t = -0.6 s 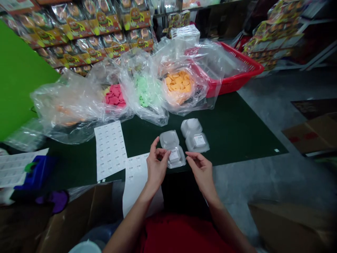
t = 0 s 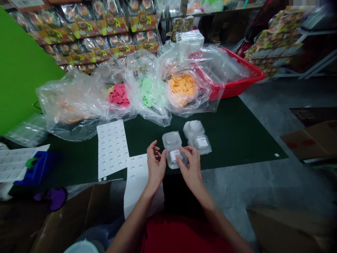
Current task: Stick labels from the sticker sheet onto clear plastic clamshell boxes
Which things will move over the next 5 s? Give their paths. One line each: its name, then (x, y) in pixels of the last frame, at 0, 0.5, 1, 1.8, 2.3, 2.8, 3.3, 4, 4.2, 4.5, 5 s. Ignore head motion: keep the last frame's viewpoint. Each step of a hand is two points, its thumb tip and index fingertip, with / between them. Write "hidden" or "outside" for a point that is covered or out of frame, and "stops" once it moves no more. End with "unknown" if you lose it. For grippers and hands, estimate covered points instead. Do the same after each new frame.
mostly used white sticker sheet: (142, 185) (142, 185) (142, 185) (142, 185) (142, 185) (142, 185) (142, 185) (149, 197) (149, 194) (148, 193) (143, 181)
clear plastic clamshell box: (174, 149) (175, 149) (181, 144) (195, 142) (195, 135) (196, 137) stops
clear plastic clamshell box: hidden hidden hidden (183, 140) (140, 134) (173, 149) stops
small white label: (175, 155) (182, 153) (190, 152) hidden hidden hidden (202, 142) stops
small white label: hidden hidden hidden hidden hidden hidden hidden hidden hidden (141, 170) (159, 172)
left hand: (165, 151)/(156, 142) (154, 159)/(153, 155) (176, 156)/(169, 144) (174, 156)/(180, 138) (136, 145)/(126, 132) (170, 153)/(167, 148) (151, 161)/(150, 155) (150, 182)/(151, 177) (149, 180)/(153, 175) (142, 167)/(145, 171) (155, 184)/(159, 181)
right hand: (176, 156)/(176, 148) (170, 159)/(179, 140) (178, 158)/(184, 140) (195, 164)/(193, 141) (196, 140)/(199, 127) (191, 145)/(193, 133) (178, 165)/(177, 152) (150, 185)/(149, 184) (150, 183)/(149, 183) (151, 176)/(151, 176) (159, 174)/(159, 179)

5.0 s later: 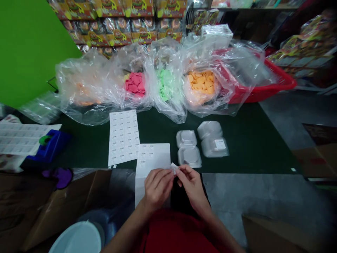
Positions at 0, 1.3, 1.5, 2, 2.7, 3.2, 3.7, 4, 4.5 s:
mostly used white sticker sheet: (152, 172) (152, 172) (152, 172) (152, 172) (152, 172) (154, 178) (158, 181) (160, 180) (161, 177)
clear plastic clamshell box: (189, 148) (189, 148) (189, 148) (189, 146) (213, 136) stops
small white label: (174, 168) (194, 154) (193, 154) (191, 153) (208, 147) (221, 143) stops
small white label: hidden hidden hidden hidden hidden hidden hidden (154, 168) (150, 152)
left hand: (169, 179)/(175, 177) (190, 150)/(183, 139) (189, 151)/(187, 141) (176, 153)/(174, 148) (180, 157)/(181, 149) (146, 164)/(150, 155) (155, 174)/(156, 169) (155, 171)/(158, 172) (149, 160)/(151, 158)
right hand: (176, 170)/(175, 175) (204, 161)/(199, 152) (198, 162)/(191, 154) (183, 158)/(194, 140) (211, 145)/(218, 133) (184, 180)/(182, 178) (159, 181)/(160, 174) (162, 183)/(162, 175) (172, 177)/(177, 184)

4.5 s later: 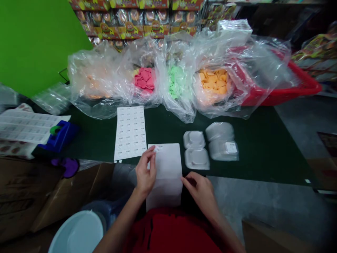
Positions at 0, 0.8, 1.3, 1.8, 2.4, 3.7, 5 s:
mostly used white sticker sheet: (165, 176) (165, 176) (165, 176) (165, 176) (165, 176) (165, 176) (159, 182)
clear plastic clamshell box: (196, 150) (196, 150) (196, 150) (196, 150) (198, 148) (220, 137) (222, 139)
clear plastic clamshell box: hidden hidden hidden hidden hidden (182, 136) (196, 148)
small white label: (156, 149) (198, 155) (201, 155) (201, 156) (206, 154) hidden (231, 146)
left hand: (155, 157)/(157, 155) (194, 152)/(192, 156) (199, 150)/(189, 133) (196, 149)/(190, 136) (185, 155)/(184, 148) (183, 141)/(178, 132) (154, 175)/(157, 168)
right hand: (178, 176)/(183, 184) (219, 166)/(214, 162) (220, 161)/(215, 158) (207, 160)/(201, 155) (194, 158)/(208, 140) (219, 146)/(225, 134) (164, 187)/(161, 175)

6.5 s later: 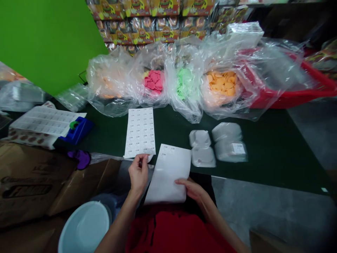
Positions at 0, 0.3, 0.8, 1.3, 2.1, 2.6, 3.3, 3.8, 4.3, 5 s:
mostly used white sticker sheet: hidden (170, 169) (170, 169) (170, 169) (170, 169) (170, 169) (170, 169) (170, 169) (172, 172) (168, 185)
clear plastic clamshell box: (202, 148) (202, 148) (202, 148) (202, 148) (202, 148) (202, 148) (201, 146) (214, 144) (230, 140) (230, 140)
small white label: (149, 158) (163, 164) (194, 175) (209, 168) (208, 152) (207, 153) (203, 153) (223, 155) (231, 151) (239, 147)
left hand: (147, 158)/(148, 159) (170, 171)/(173, 170) (194, 186)/(198, 185) (204, 161)/(202, 165) (206, 148)/(198, 135) (205, 150)/(203, 143) (188, 152)/(188, 149) (190, 152)/(191, 149) (173, 150)/(175, 143) (170, 167)/(172, 162)

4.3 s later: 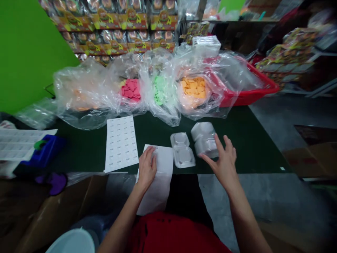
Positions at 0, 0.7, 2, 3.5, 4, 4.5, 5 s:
mostly used white sticker sheet: (156, 179) (153, 194) (152, 183) (149, 178) stops
small white label: (204, 150) (212, 144) stops
small white label: hidden hidden (135, 155) (187, 153) (186, 155) (189, 152) (196, 153)
left hand: (155, 157)/(156, 150) (152, 175)/(154, 169) (133, 157)/(136, 158) (182, 150)/(175, 140) (180, 152)/(174, 142) (168, 158)/(166, 154) (186, 155)/(183, 149)
right hand: (200, 154)/(209, 140) (155, 185)/(156, 175) (161, 177)/(162, 179) (203, 160)/(198, 157) (190, 160)/(185, 155) (178, 158)/(189, 141) (187, 158)/(192, 144)

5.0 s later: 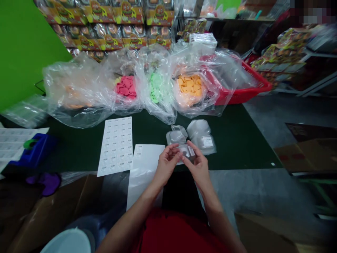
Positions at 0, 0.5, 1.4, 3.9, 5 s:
mostly used white sticker sheet: (145, 177) (145, 177) (145, 177) hidden (157, 185)
clear plastic clamshell box: (182, 143) (199, 140) (199, 136) stops
clear plastic clamshell box: hidden (188, 140) (176, 147) stops
small white label: (192, 150) hidden hidden (207, 142) (207, 142)
small white label: hidden hidden hidden (128, 165) (175, 151)
left hand: (181, 152)/(178, 147) (180, 152)/(182, 140) (174, 150)/(169, 145) (124, 165)/(127, 164) (172, 150)/(172, 152)
right hand: (182, 156)/(187, 142) (198, 160)/(198, 142) (198, 143)/(201, 132) unknown

